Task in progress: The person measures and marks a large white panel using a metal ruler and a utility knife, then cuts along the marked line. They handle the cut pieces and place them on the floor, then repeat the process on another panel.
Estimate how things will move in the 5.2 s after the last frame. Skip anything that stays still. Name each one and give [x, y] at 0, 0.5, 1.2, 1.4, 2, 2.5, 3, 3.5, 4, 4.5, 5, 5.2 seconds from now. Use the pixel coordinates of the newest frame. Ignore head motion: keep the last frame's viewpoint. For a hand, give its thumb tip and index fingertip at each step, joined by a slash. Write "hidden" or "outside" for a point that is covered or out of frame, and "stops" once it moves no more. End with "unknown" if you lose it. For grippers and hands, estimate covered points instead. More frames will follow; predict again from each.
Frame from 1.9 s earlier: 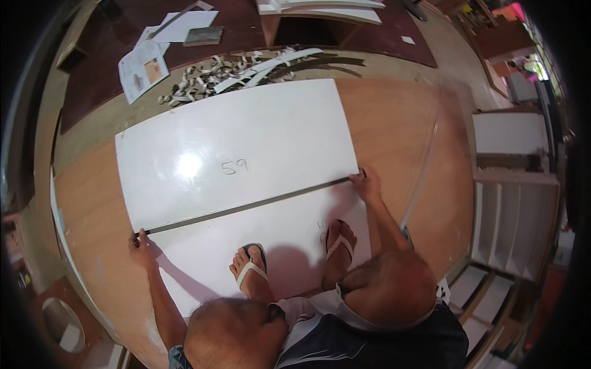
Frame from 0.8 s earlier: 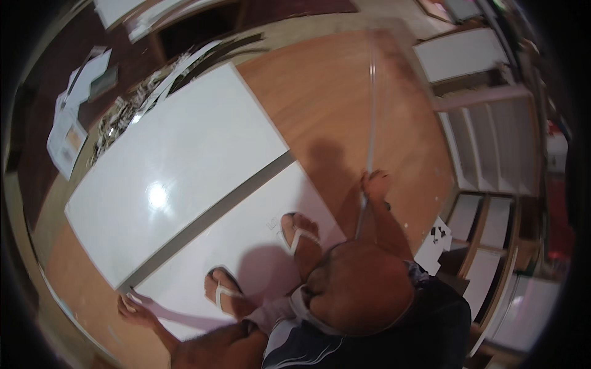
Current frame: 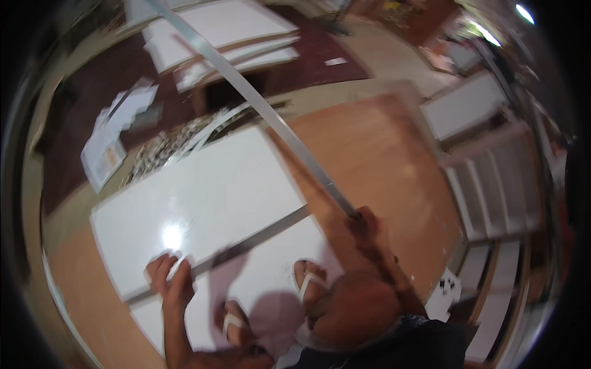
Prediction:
long metal ruler: [263, 109] [194, 288] [219, 267] [228, 261] [252, 249] [209, 269] [192, 274] [194, 264] [223, 255] [200, 261] [219, 257] [228, 259]
utility knife: [388, 262] [388, 262] [388, 262] [388, 262] [385, 256] [337, 237] [230, 260] [221, 264] [324, 208] [236, 254] [252, 253] [300, 226]
left hand: [187, 263]/[187, 259] [193, 288]/[200, 275] [196, 278]/[194, 274] [196, 276]/[193, 275] [194, 278]/[191, 276] [194, 277]/[187, 278] [202, 274]/[198, 274] [203, 277]/[200, 277] [205, 285]/[197, 283] [203, 279]/[199, 278] [202, 284]/[198, 282] [206, 288]/[197, 285]
right hand: [356, 217]/[357, 217] [267, 253]/[266, 244] [272, 244]/[270, 244] [269, 248]/[268, 247] [385, 256]/[394, 249] [342, 245]/[339, 238] [246, 261]/[257, 253] [229, 269]/[245, 266] [332, 214]/[345, 210] [247, 258]/[264, 256] [261, 256]/[278, 254] [309, 230]/[325, 228]

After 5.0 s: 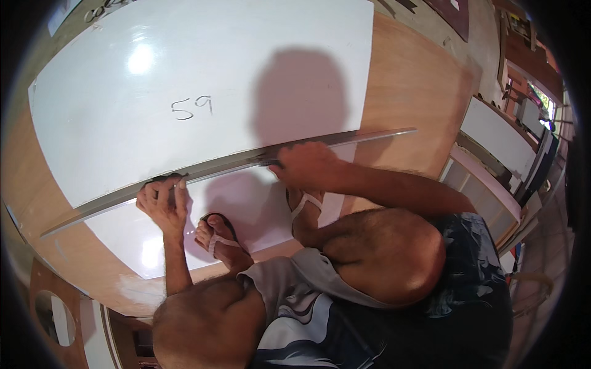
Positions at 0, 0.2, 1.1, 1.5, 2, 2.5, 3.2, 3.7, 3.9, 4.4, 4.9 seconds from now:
long metal ruler: [226, 173] [232, 169] [205, 177] [238, 166] [182, 179] [113, 196] [86, 212] [93, 212] [140, 196] [144, 194] [89, 213]
utility knife: [270, 162] [341, 148] [223, 172] [350, 145] [339, 148] [96, 217] [85, 215] [95, 209] [181, 181] [216, 184] [93, 210]
left hand: [180, 184]/[174, 180] [183, 185]/[171, 179] [181, 183]/[178, 180] [174, 183]/[171, 181] [173, 179]/[170, 175] [73, 219]/[78, 219] [71, 216]/[84, 215] stops
right hand: [279, 168]/[297, 167] [346, 153]/[358, 155] [234, 179]/[254, 177] [355, 149]/[365, 148] [355, 155]/[354, 142] [118, 213]/[120, 201] [94, 217]/[109, 207] [105, 217]/[121, 206] [182, 185]/[185, 177] [225, 203]/[205, 182] [100, 212]/[110, 204]

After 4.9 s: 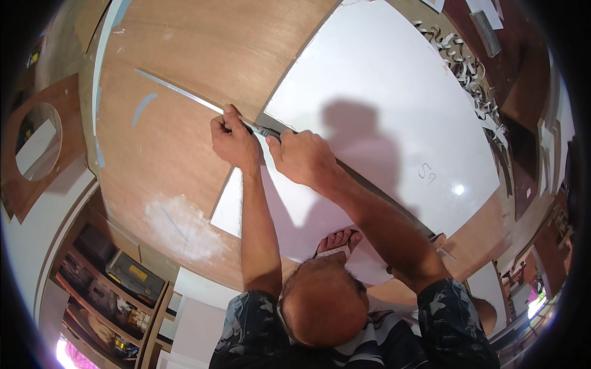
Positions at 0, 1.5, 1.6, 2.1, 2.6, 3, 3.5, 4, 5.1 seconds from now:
long metal ruler: [254, 127] [331, 176] [316, 164] [250, 120] [296, 153] [284, 143] [246, 123] [339, 182] [248, 131]
utility knife: [269, 133] [401, 220] [366, 191] [267, 131] [317, 162] [309, 148] [265, 131] [383, 210] [270, 138]
right hand: [278, 144]/[287, 147] [406, 228]/[408, 221] [372, 203]/[372, 195] [273, 141]/[290, 147] [337, 179]/[337, 177] [314, 163]/[321, 152] [280, 147]/[289, 147] [389, 216]/[390, 213] [286, 152]/[294, 148]

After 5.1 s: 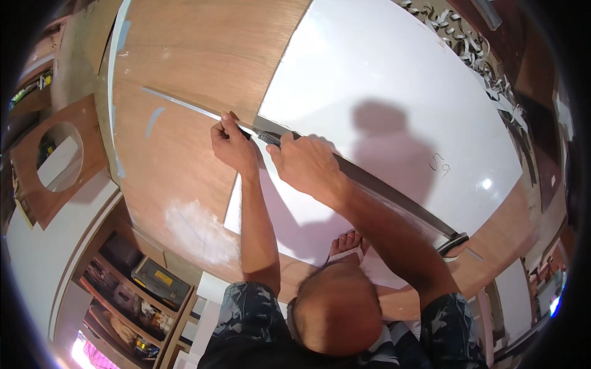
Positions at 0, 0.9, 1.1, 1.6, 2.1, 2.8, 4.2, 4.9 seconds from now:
long metal ruler: [254, 135] [395, 205] [400, 206] [423, 226] [423, 226] [402, 208] [435, 161] [460, 185]
utility knife: [269, 139] [435, 232] [467, 253] [485, 241] [485, 248] stops
left hand: [225, 113]/[236, 124] [207, 105]/[211, 111] [204, 99]/[209, 105] [220, 78]/[200, 84] [289, 103]/[275, 83] [340, 158]/[345, 153] [266, 45]/[250, 33] [344, 92]/[328, 67]
right hand: [285, 151]/[295, 147] [436, 234]/[439, 227] [460, 257]/[464, 249] [485, 242]/[486, 240] [466, 220]/[473, 220] [458, 241]/[462, 238] [475, 251]/[481, 246] [444, 275]/[449, 269]

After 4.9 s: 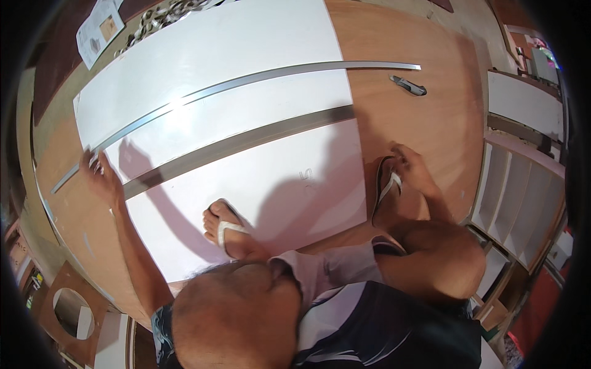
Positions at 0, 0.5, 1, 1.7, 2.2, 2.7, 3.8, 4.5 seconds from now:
long metal ruler: [231, 84] [118, 255] stops
white panel marked 25 with wood back: [259, 198] [233, 210] [231, 202] [239, 182] [228, 183] [220, 180] [204, 302] [218, 290]
left hand: [106, 146]/[93, 145] [200, 282]/[190, 293] [224, 279]/[223, 281] [343, 269]/[340, 261] [328, 317]/[310, 298] [302, 266]/[301, 255] [250, 353]/[233, 351] [263, 313]/[261, 308]
right hand: [396, 163]/[396, 151] [360, 126]/[356, 111] [353, 140]/[355, 122] [301, 165]/[299, 138] [304, 133]/[298, 102] [278, 174]/[266, 148] [230, 350]/[219, 338] [251, 268]/[235, 263]

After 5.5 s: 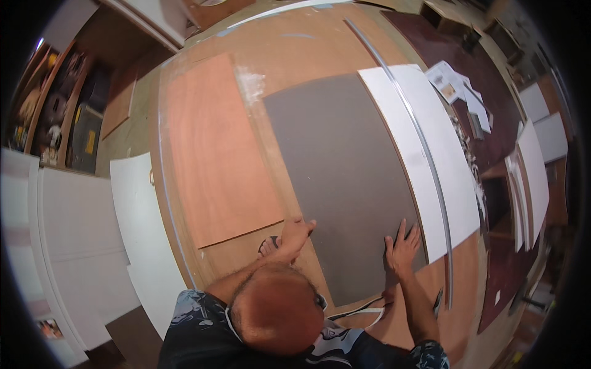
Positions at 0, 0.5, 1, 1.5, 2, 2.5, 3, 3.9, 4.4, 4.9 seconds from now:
gray laminate sheet: [346, 180] [338, 169] [251, 141] [294, 138] [292, 147] [270, 126] [272, 114] [263, 120] [263, 120] [259, 130]
left hand: [315, 222]/[308, 226] [320, 183]/[311, 189] [197, 142]/[196, 146] [251, 164]/[237, 156] [239, 169]/[228, 158] [224, 151]/[211, 143] [236, 145]/[219, 133] [234, 149]/[218, 137] [233, 148]/[213, 137] [244, 169]/[224, 167]
right hand: [391, 236]/[407, 219] [390, 215]/[401, 203] [326, 147]/[334, 153] [366, 116]/[370, 102] [363, 110]/[369, 97] [345, 125]/[350, 119] [241, 91]/[244, 83] [193, 90]/[195, 90] [321, 68]/[325, 49] [323, 157]/[338, 155]

